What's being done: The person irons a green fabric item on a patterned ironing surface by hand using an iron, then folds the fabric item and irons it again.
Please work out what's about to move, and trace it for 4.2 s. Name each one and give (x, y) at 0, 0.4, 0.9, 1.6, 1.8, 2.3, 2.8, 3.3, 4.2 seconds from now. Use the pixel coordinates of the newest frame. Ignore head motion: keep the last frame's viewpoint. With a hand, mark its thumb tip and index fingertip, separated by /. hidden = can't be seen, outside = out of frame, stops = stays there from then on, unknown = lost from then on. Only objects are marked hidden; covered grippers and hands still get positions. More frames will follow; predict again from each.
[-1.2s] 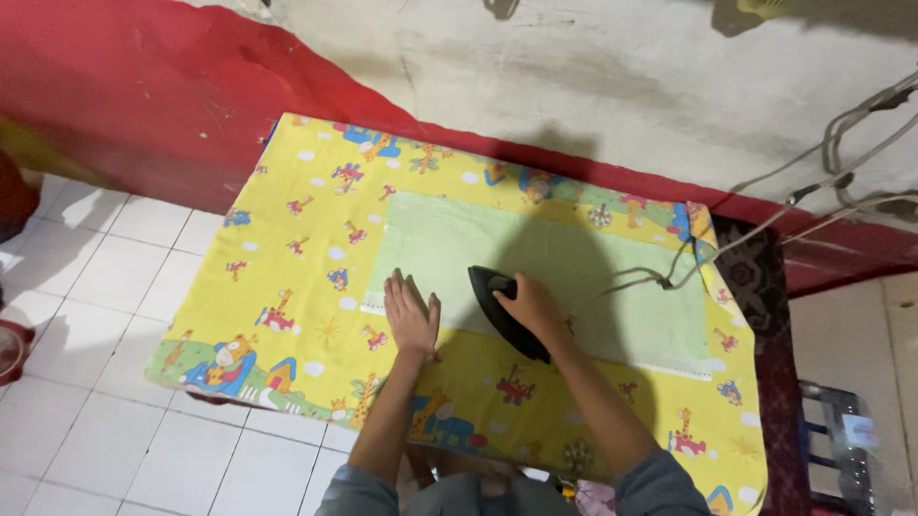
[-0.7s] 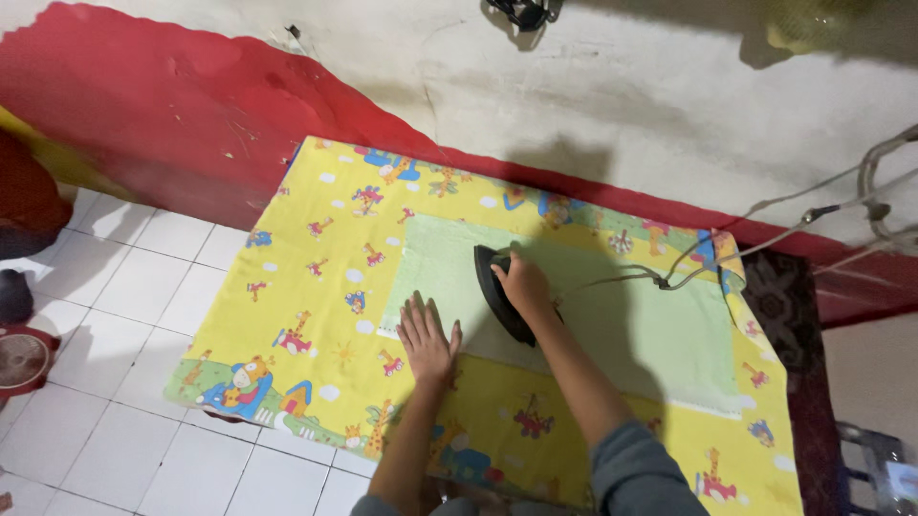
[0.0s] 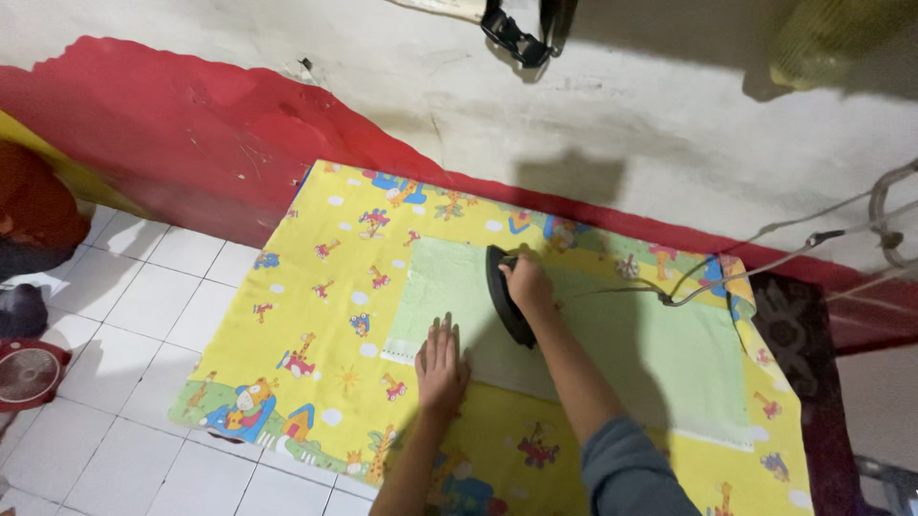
black clothes iron: (508, 295) (562, 325) (564, 344) (562, 334) (554, 357) (521, 387) (451, 365) (545, 389) (701, 429)
left hand: (463, 355)/(451, 327) (475, 371)/(475, 338) (512, 372)/(508, 345) (508, 366)/(506, 341) (496, 375)/(494, 347) (415, 375)/(403, 349) (361, 368)/(356, 352) (444, 368)/(421, 343) (556, 382)/(540, 350)
right hand: (501, 266)/(522, 256) (566, 292)/(588, 297) (570, 311)/(590, 318) (571, 300)/(591, 308) (560, 327)/(581, 331) (498, 373)/(524, 369) (419, 354)/(443, 345) (519, 378)/(547, 373) (678, 419)/(705, 412)

